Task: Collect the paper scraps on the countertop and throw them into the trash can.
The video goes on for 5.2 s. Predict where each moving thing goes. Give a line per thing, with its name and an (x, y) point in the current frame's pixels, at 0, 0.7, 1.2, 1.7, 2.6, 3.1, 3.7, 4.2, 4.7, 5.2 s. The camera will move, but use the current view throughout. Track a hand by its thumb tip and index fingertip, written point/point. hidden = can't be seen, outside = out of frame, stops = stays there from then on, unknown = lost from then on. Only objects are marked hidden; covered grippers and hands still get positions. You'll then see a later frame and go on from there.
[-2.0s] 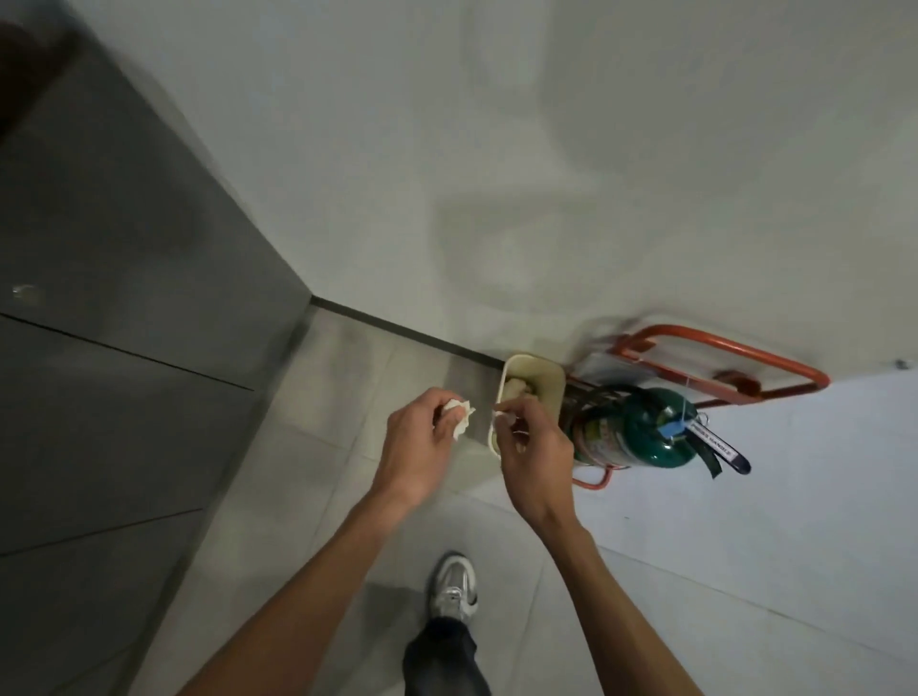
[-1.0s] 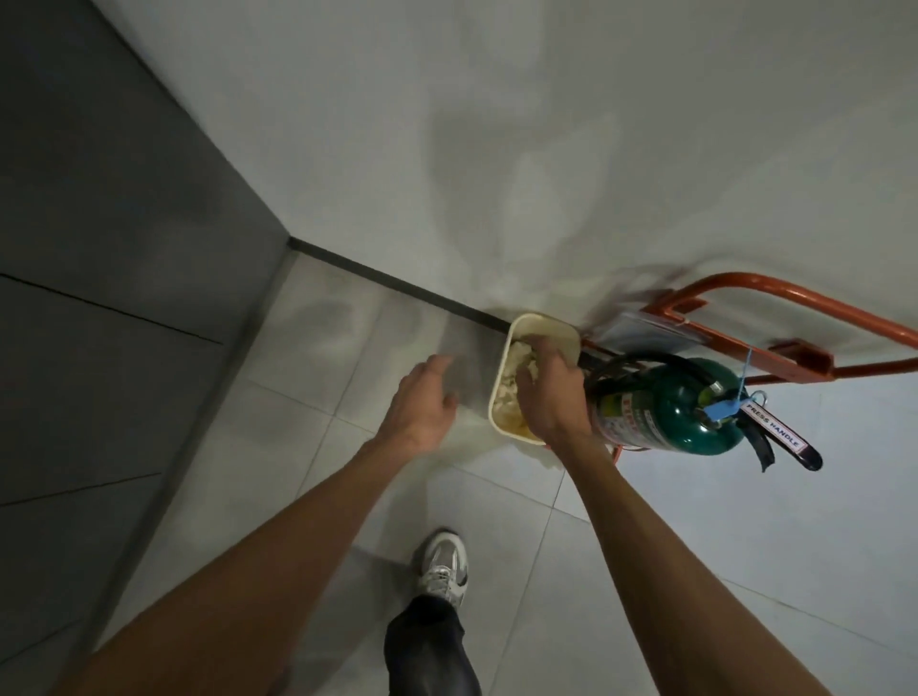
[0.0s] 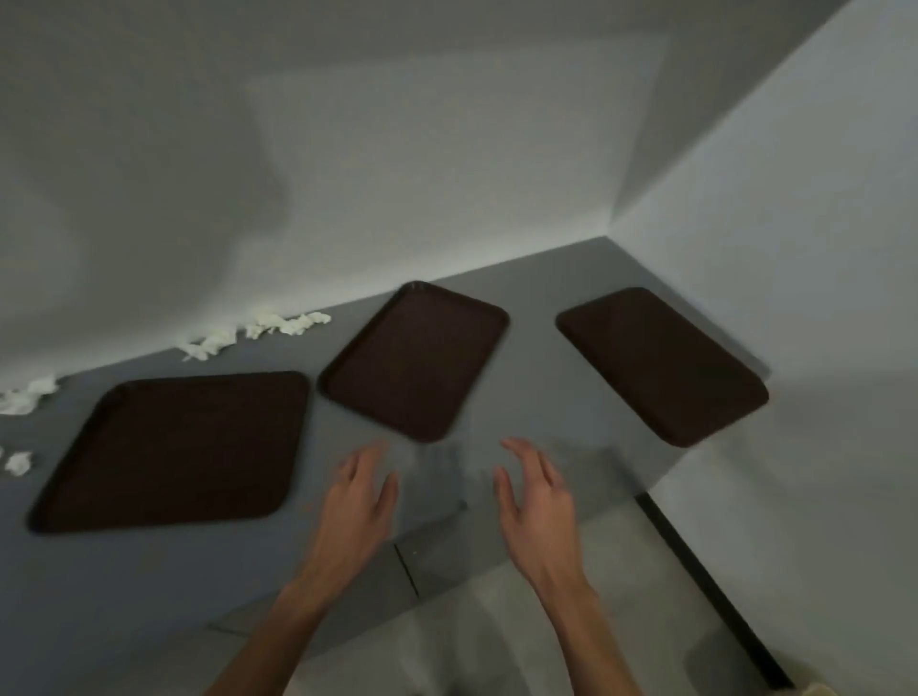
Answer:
small white paper scrap: (317, 317) (317, 317) (317, 317) (271, 357) hidden hidden (296, 359) (563, 455) (787, 562) (895, 585)
long white paper scrap: (294, 326) (294, 326) (294, 326) (294, 326) (282, 324) (304, 351) (349, 361) (598, 473) (798, 587) (905, 618)
left hand: (390, 485)/(386, 448) (220, 434)/(215, 417) (203, 401)/(206, 387) (172, 371)/(179, 361) (127, 370)/(149, 372) (148, 370)/(164, 372) (305, 340)/(308, 347) (599, 467)/(589, 467) (847, 601)/(859, 584) outside
right hand: (500, 472)/(503, 445) (312, 390)/(308, 371) (315, 327)/(296, 308) (272, 357)/(267, 346) (265, 332)/(251, 328) (294, 358)/(282, 357) (331, 332)/(321, 325) (612, 467)/(612, 461) (849, 593)/(832, 589) outside

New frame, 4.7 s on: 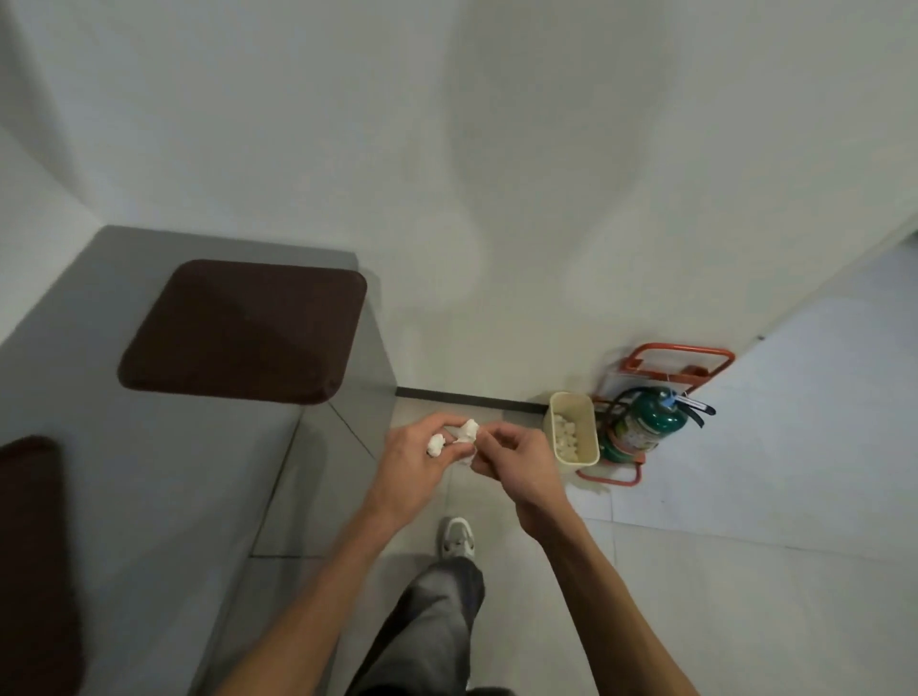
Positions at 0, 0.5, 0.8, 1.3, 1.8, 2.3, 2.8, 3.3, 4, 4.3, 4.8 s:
small white paper scrap: (436, 445) (513, 352) (553, 361) hidden hidden hidden hidden hidden hidden hidden hidden
long white paper scrap: (468, 432) (533, 363) (562, 372) (599, 424) (572, 423) hidden hidden hidden hidden hidden hidden
left hand: (473, 448)/(471, 426) (543, 353)/(530, 363) (577, 357)/(573, 375) (587, 410)/(590, 428) (578, 442)/(569, 438) (543, 437)/(526, 428) (448, 539)/(412, 528) outside outside outside outside
right hand: (475, 432)/(466, 441) (537, 363)/(536, 348) (574, 367)/(570, 364) (606, 418)/(603, 417) (579, 417)/(577, 412) (565, 407)/(561, 403) (496, 467)/(480, 450) outside/(275, 691) outside outside outside

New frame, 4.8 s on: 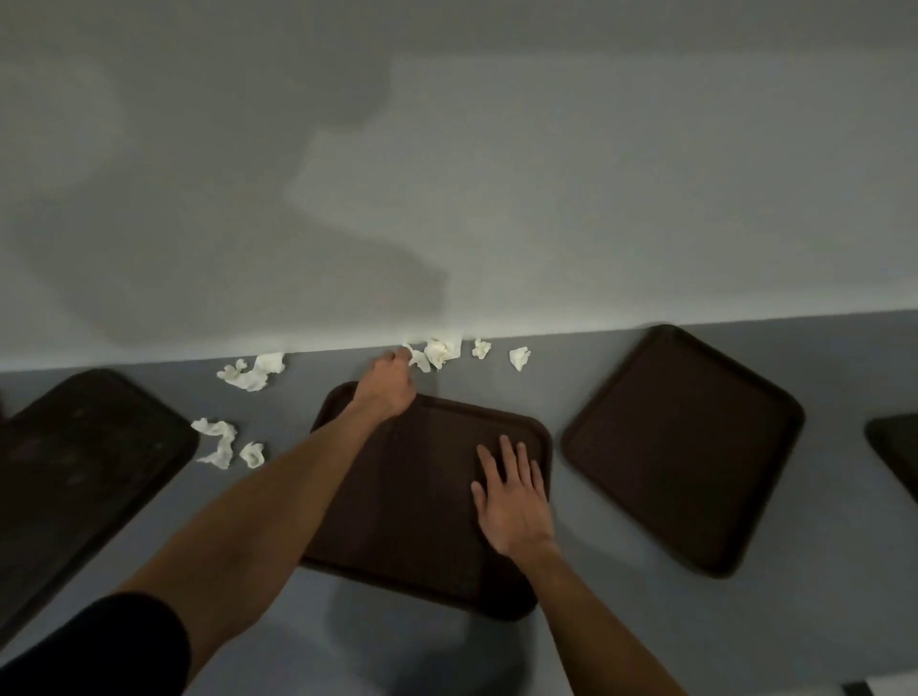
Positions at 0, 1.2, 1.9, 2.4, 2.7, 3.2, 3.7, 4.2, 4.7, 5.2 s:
twisted white paper scrap: (416, 357) (378, 425) (440, 430) (765, 619) outside outside outside outside hidden hidden
crumpled white paper scrap: (443, 350) (433, 345) (501, 410) outside outside outside outside outside hidden hidden
left hand: (408, 379)/(406, 359) (385, 421)/(384, 412) (447, 437)/(453, 426) (837, 679)/(850, 675) outside outside outside outside outside outside
right hand: (477, 479)/(486, 444) (446, 365)/(430, 341) (502, 414)/(503, 395) outside outside outside outside outside outside outside

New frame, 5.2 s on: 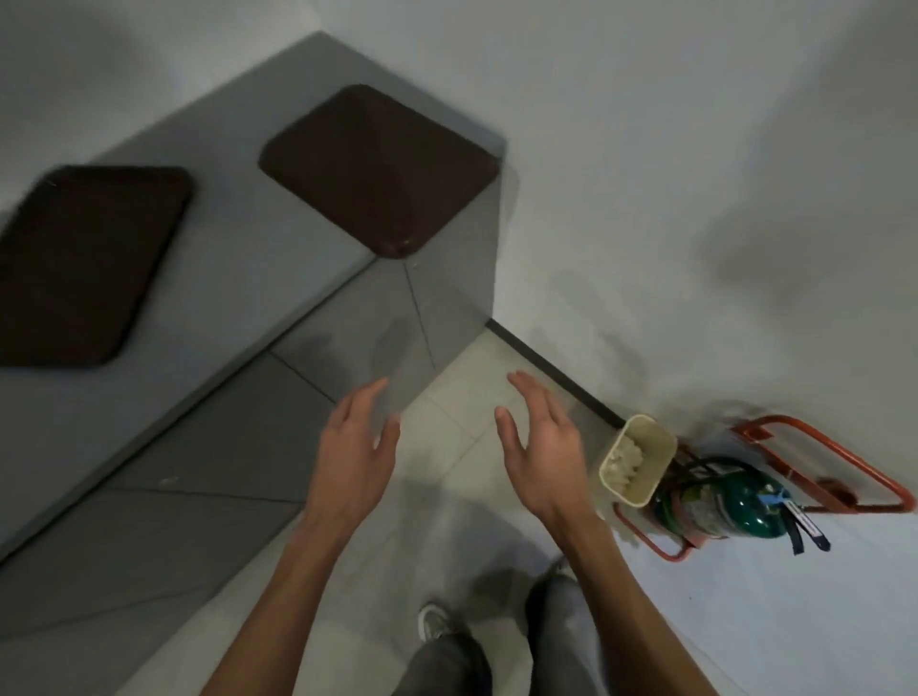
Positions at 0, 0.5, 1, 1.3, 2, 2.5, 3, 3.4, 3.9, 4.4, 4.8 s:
small white paper wad: outside outside outside outside outside outside outside outside (233, 405) (551, 462) (681, 457)
small white paper wad: outside outside outside outside outside outside outside outside (182, 374) (478, 418) (600, 429)
left hand: (393, 417)/(385, 384) outside outside outside outside outside outside outside (88, 361)/(90, 359) (471, 414)/(475, 398) (609, 413)/(616, 408)
right hand: (503, 406)/(512, 374) (154, 475)/(167, 433) outside outside outside outside outside outside (227, 417)/(192, 402) (562, 458)/(558, 458) (680, 456)/(692, 453)

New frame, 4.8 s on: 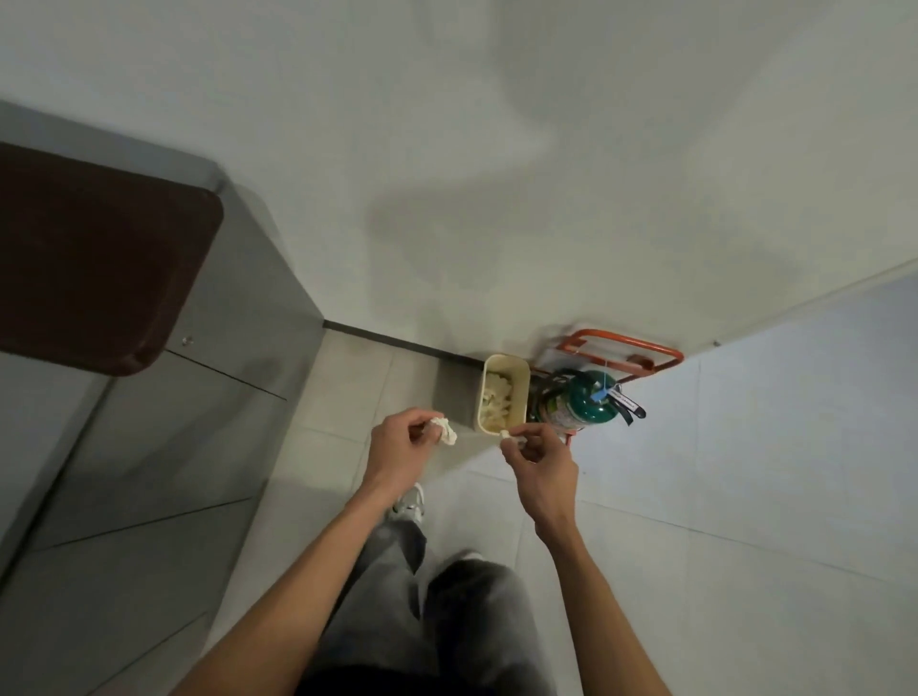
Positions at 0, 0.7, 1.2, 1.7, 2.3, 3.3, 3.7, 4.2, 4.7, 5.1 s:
small white paper wad: (509, 436) (532, 400) hidden hidden hidden hidden hidden hidden hidden hidden
small white paper wad: (443, 431) (502, 418) hidden hidden hidden hidden hidden hidden hidden hidden
left hand: (438, 429)/(442, 420) (506, 415)/(502, 416) (485, 419)/(473, 412) (355, 547)/(322, 526) outside outside unknown
right hand: (506, 441)/(514, 434) (532, 407)/(528, 399) (509, 395)/(507, 378) (413, 496)/(403, 458) outside outside outside outside outside outside

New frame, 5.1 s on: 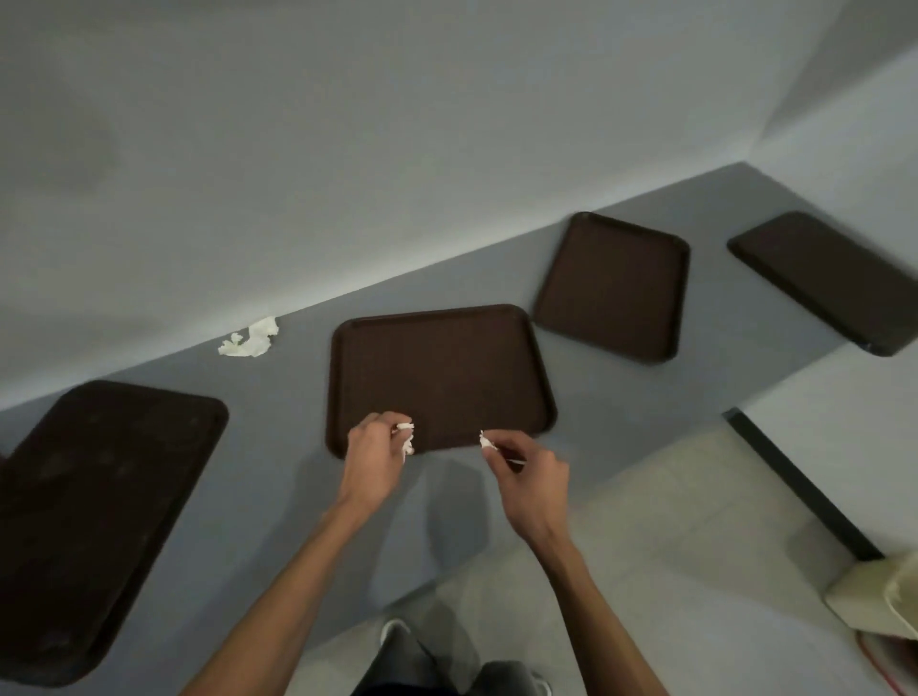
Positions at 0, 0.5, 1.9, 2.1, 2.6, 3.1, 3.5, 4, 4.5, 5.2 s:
small white paper wad: (488, 442) (808, 541) outside outside hidden hidden hidden hidden hidden hidden
curved white paper scrap: (406, 438) (693, 489) outside outside hidden hidden hidden hidden hidden hidden
ragged white paper scrap: (242, 346) (242, 346) (242, 346) (242, 346) (242, 346) (242, 346) (242, 346) (242, 346) (242, 346) (251, 377)
left hand: (403, 433)/(408, 425) (720, 497)/(722, 492) outside outside outside (878, 523)/(851, 495) (703, 577)/(675, 554) (401, 525)/(384, 511) (249, 388)/(236, 379) (235, 387)/(242, 384)
right hand: (486, 448)/(483, 438) (834, 550)/(831, 541) outside outside outside outside (807, 541)/(782, 506) (493, 459)/(478, 441) (351, 399)/(343, 384) (265, 343)/(262, 333)

